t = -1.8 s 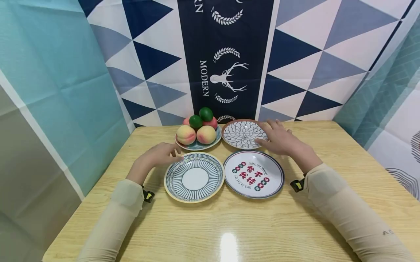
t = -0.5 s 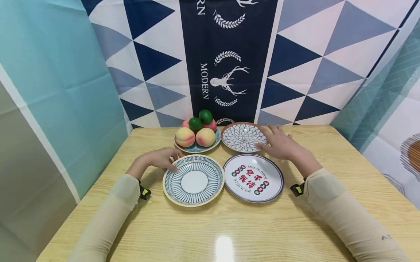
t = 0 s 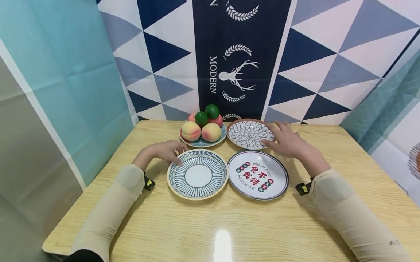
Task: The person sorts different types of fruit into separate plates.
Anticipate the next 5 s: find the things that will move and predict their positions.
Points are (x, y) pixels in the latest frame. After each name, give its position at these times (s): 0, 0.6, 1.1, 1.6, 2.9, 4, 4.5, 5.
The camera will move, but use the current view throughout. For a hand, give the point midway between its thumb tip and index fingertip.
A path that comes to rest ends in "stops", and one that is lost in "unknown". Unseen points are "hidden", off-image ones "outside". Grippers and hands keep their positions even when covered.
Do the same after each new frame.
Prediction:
right hand: (271, 132) (269, 131) (269, 132) (267, 132) (255, 127) (234, 120) (225, 115) (220, 112)

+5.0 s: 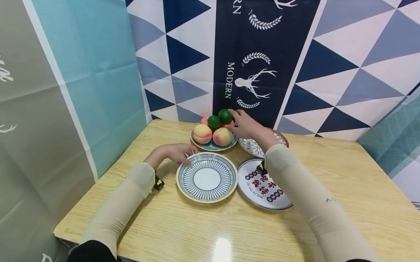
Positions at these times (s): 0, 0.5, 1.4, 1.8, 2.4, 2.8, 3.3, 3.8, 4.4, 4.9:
right hand: (235, 117) (231, 115) (225, 117) (226, 118) stops

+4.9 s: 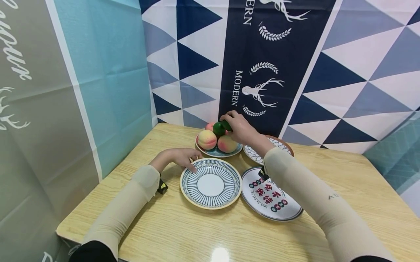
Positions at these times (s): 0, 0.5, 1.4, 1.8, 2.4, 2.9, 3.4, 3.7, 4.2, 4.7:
green avocado: (227, 125) (222, 132) (213, 156) (212, 166) (212, 170) stops
right hand: (231, 127) (225, 134) (216, 160) (214, 169) (214, 173) (214, 174) (214, 175) (212, 175) (211, 167) (218, 151)

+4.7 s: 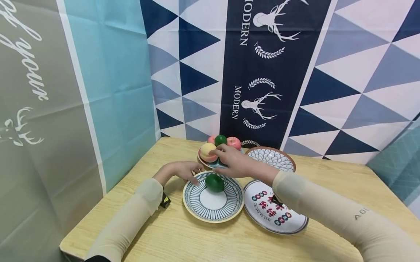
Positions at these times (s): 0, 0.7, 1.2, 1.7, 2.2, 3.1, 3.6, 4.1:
right hand: (219, 162) (224, 145) (221, 140) (223, 137) (221, 138) (221, 139) stops

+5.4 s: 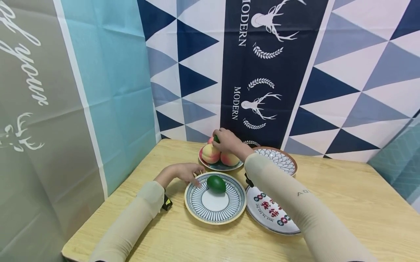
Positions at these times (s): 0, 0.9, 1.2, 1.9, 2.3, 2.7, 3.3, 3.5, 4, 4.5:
green avocado: (217, 139) (209, 147) (206, 152) (205, 164) (204, 172) (204, 183) (204, 195) (204, 199) (206, 206) (207, 207)
right hand: (219, 139) (209, 149) (206, 153) (204, 166) (204, 175) (202, 186) (202, 199) (203, 203) (205, 210) (207, 212)

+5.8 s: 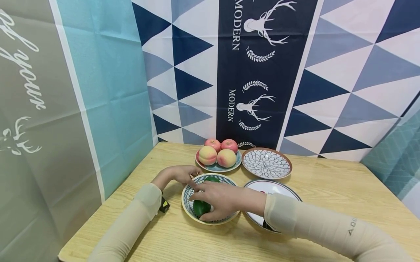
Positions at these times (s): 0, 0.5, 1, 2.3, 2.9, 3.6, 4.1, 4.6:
right hand: (202, 209) (202, 203) (207, 197) (232, 176) (240, 174) (256, 173) (264, 174) (272, 173)

